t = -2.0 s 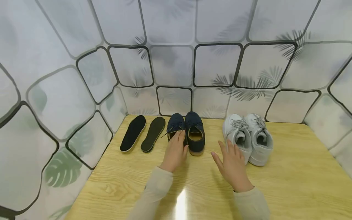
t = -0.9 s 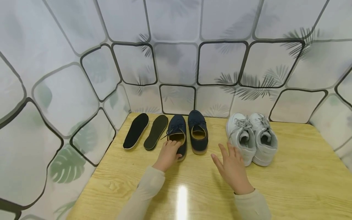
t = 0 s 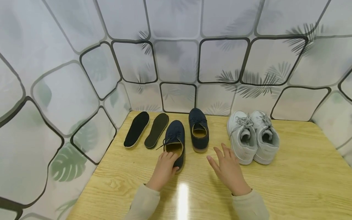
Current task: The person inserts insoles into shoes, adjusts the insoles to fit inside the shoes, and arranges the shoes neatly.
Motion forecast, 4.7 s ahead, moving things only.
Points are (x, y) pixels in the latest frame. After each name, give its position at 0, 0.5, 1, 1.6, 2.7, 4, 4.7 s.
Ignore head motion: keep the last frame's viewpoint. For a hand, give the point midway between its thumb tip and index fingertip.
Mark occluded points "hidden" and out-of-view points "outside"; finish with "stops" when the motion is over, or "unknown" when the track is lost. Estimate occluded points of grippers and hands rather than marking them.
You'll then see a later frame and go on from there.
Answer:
navy lace-up shoe: (174, 144) (173, 149) (173, 153) (173, 156) (171, 166) stops
dark olive insole: (157, 130) (157, 130) (157, 130) (157, 130) (157, 130) (160, 124) (165, 134)
left hand: (179, 163) (177, 170) (177, 176) (176, 180) (151, 135) (155, 132) (167, 145)

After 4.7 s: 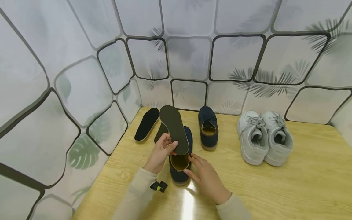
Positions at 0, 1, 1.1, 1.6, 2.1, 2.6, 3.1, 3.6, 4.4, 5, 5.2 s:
navy lace-up shoe: (180, 161) (180, 161) (180, 161) (180, 161) (180, 161) (180, 161) (180, 161) (181, 155) (181, 153) stops
dark olive insole: (175, 130) (183, 140) (187, 139) (195, 144) (199, 144) (197, 142) (196, 140) (207, 169) (201, 190) (186, 182) (183, 178)
left hand: (176, 140) (194, 158) (191, 157) (178, 135) (183, 138) (191, 139) (191, 136) (180, 152) (178, 148) stops
right hand: (187, 164) (201, 152) (204, 151) (216, 152) (219, 146) (198, 141) (197, 141) (204, 152) (196, 172) (184, 165) (183, 163)

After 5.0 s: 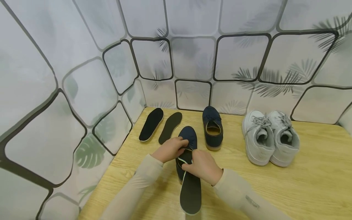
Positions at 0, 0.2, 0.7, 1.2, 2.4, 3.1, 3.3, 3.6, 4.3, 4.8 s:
dark olive insole: (191, 182) (188, 178) (186, 173) (184, 179) (182, 173) (187, 157) (187, 154) (186, 153) (183, 159) (185, 159)
right hand: (189, 165) (188, 163) (187, 158) (182, 165) (180, 166) (181, 170) (182, 167) (182, 164) (188, 166) (192, 164)

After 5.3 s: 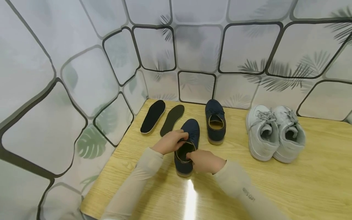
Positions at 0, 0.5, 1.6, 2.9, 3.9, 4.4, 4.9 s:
navy lace-up shoe: (187, 147) (188, 147) (185, 147) (188, 148) (192, 154) stops
navy lace-up shoe: (216, 122) (216, 122) (215, 122) (215, 136) (211, 151) stops
left hand: (186, 142) (186, 143) (186, 144) (185, 142) (181, 135) (180, 135) (172, 132)
right hand: (190, 162) (189, 165) (223, 119) (223, 135) (220, 153) stops

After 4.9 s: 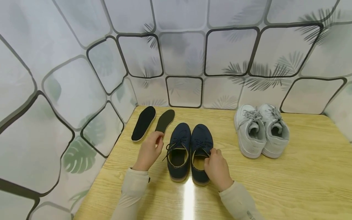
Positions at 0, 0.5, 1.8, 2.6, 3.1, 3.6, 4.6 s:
dark olive insole: (164, 123) (164, 123) (167, 123) (179, 123) (191, 123) (206, 144) (204, 140)
left hand: (163, 137) (156, 144) (160, 128) (176, 134) (178, 135) (185, 137) (197, 138)
right hand: (210, 155) (210, 155) (210, 156) (195, 142) (210, 135) (224, 147) (202, 139)

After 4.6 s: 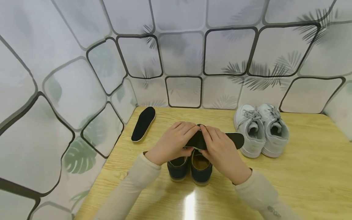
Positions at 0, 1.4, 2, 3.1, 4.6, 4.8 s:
navy lace-up shoe: (201, 161) (203, 154) stops
dark olive insole: (203, 139) (230, 188) (207, 185) (200, 181) (198, 161) (198, 161)
left hand: (196, 137) (200, 149) (199, 148) stops
right hand: (201, 138) (219, 173) (199, 165) (193, 166) (195, 164) (199, 164)

